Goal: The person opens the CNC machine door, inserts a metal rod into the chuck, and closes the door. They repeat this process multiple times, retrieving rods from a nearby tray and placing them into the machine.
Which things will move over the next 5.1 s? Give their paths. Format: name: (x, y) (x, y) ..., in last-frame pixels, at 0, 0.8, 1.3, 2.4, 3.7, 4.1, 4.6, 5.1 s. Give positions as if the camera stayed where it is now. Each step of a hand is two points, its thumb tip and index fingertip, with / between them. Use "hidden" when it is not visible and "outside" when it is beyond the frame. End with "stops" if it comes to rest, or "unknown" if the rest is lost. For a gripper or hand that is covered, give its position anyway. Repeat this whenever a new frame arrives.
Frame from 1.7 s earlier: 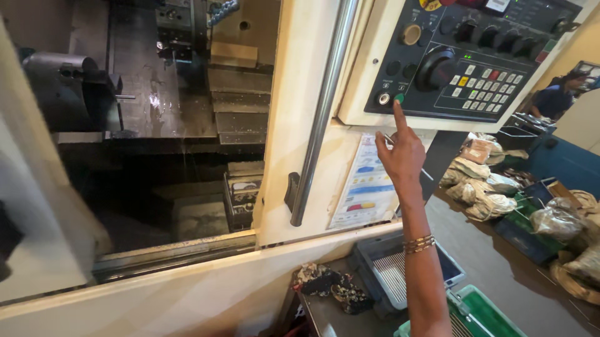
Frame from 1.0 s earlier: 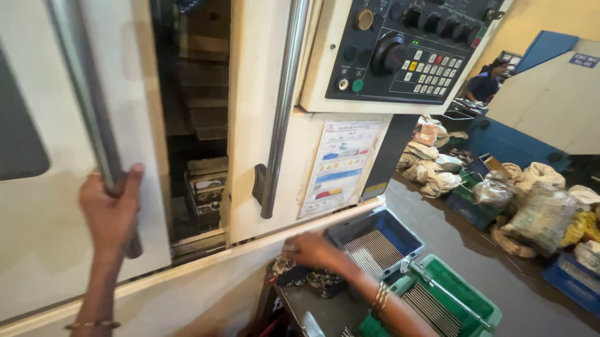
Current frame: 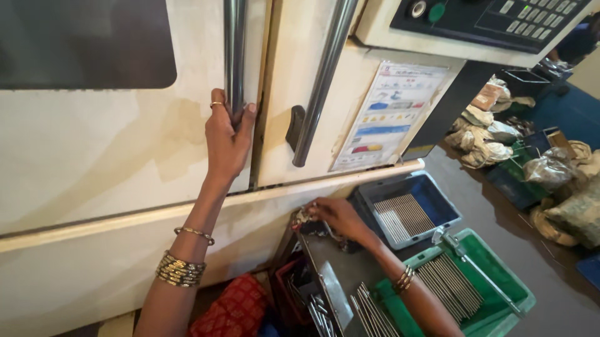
dark red patterned rag: (314, 226) (314, 226) (316, 225) (295, 289) (303, 240) (284, 254) (296, 245) (282, 258)
thin steel rod: hidden (311, 234) (295, 242) (286, 272) hidden (301, 237) (312, 226) (298, 229)
left hand: (252, 103)/(233, 101) (303, 255)/(303, 252) (284, 256)/(285, 265) (278, 253)/(274, 268) (302, 269)/(305, 279) (290, 261)/(295, 276) (301, 266)/(305, 271) (293, 266)/(294, 271)
right hand: (312, 210)/(308, 207) (323, 209)/(312, 211) (328, 255)/(328, 232) (284, 259)/(278, 252) (321, 215)/(303, 225) (295, 239)/(294, 252) (309, 223)/(300, 236) (291, 245)/(289, 257)

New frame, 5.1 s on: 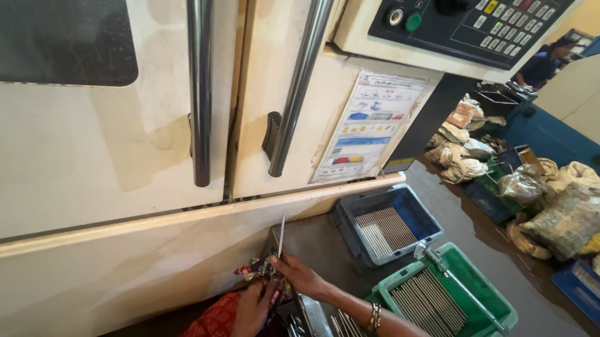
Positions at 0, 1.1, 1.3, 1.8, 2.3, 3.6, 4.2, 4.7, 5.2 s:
dark red patterned rag: (263, 273) (280, 293) (307, 258) (320, 250) stops
thin steel rod: (280, 243) (245, 265) (231, 269) (260, 272) (263, 275) (362, 220) hidden hidden hidden
left hand: (275, 282)/(276, 288) (239, 265)/(251, 263) (227, 263)/(237, 265) (259, 274)/(264, 269) (260, 275)/(266, 269) (256, 278)/(262, 273) (228, 252)/(235, 251) (180, 118)/(162, 91) (235, 61)/(235, 78)
right hand: (273, 259)/(271, 272) (268, 283)/(277, 276) (301, 267)/(300, 252) (269, 296)/(267, 286) (270, 286)/(270, 282) (363, 227)/(368, 226) (369, 248)/(369, 243) (367, 246)/(367, 240) (366, 244)/(364, 240)

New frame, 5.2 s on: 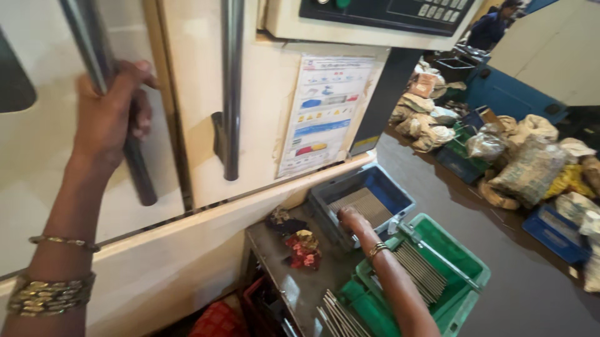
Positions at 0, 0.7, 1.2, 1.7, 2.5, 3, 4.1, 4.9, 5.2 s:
left hand: (143, 66)/(150, 84) (152, 91)/(164, 116) (150, 90)/(161, 117) (149, 90)/(160, 116) (150, 93)/(160, 117) (149, 95)/(160, 119) (148, 94)/(156, 116) stops
right hand: (343, 227)/(341, 223) (342, 226)/(334, 219) (337, 217)/(327, 211) (336, 215)/(328, 208) stops

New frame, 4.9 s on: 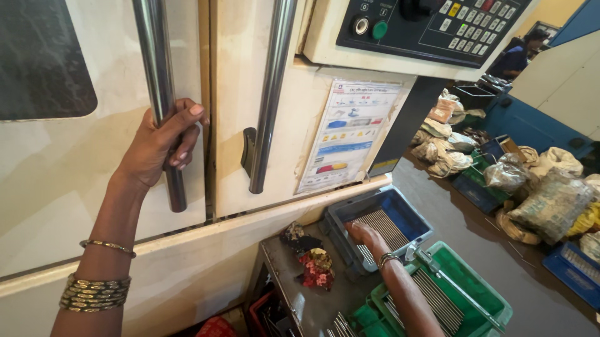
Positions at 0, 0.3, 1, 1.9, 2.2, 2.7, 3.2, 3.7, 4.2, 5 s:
cream sliding machine door with window and steel handle: (82, 129) (82, 129) (82, 129) (82, 129) (82, 129) (82, 129) (82, 129) (82, 129) (80, 132) (19, 133)
left hand: (198, 105)/(201, 124) (198, 107)/(199, 124) (203, 111)/(202, 129) (196, 109)/(195, 127) (196, 110)/(195, 127) (197, 111)/(193, 126) (195, 110)/(190, 125) (196, 111)/(189, 126) (196, 112)/(190, 130) (134, 118)/(135, 135)
right hand: (344, 229)/(341, 229) (347, 230)/(341, 228) (353, 235)/(344, 227) stops

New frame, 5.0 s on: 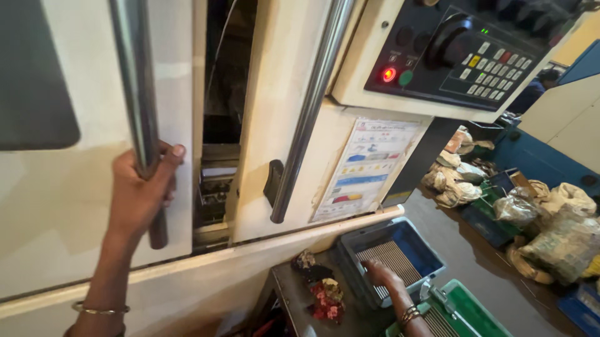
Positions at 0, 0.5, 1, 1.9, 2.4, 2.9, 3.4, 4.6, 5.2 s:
cream sliding machine door with window and steel handle: (73, 157) (35, 178) (5, 194) outside outside outside outside outside outside
thin steel rod: hidden hidden hidden (46, 72) (46, 72) (63, 69) (113, 76) (65, 68) (86, 73)
right hand: (363, 271)/(357, 259) (370, 273)/(359, 264) (360, 254)/(362, 246) (165, 285)/(162, 273) (90, 97)/(98, 97) (99, 71)/(100, 75) (131, 78)/(126, 77) (90, 71)/(105, 58) (130, 80)/(138, 75)

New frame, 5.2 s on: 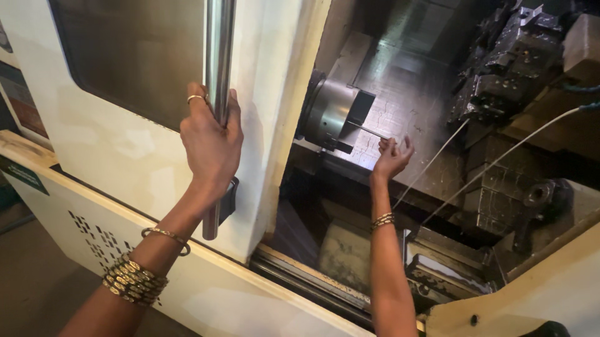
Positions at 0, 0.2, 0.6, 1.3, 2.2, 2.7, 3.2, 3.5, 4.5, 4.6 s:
cream sliding machine door with window and steel handle: (167, 142) (167, 140) (169, 140) (160, 142) (167, 144) (201, 141) (257, 224) (278, 215) (441, 255) (446, 260)
thin steel rod: (372, 133) (370, 131) (368, 131) (364, 129) (366, 132) (372, 121) (372, 121) (372, 121) hidden hidden
left hand: (234, 93)/(214, 102) (231, 90)/(213, 99) (229, 90)/(212, 98) (224, 90)/(206, 95) (230, 97)/(211, 100) (229, 101)/(215, 96) (323, 134)/(310, 139) (321, 150)/(308, 160) (538, 298)/(499, 303) (549, 308)/(515, 310)
right hand: (393, 140)/(400, 136) (389, 137)/(394, 135) (381, 133)/(384, 133) (369, 145)/(378, 131) (367, 153)/(381, 134) (354, 256)/(353, 212) outside outside outside outside

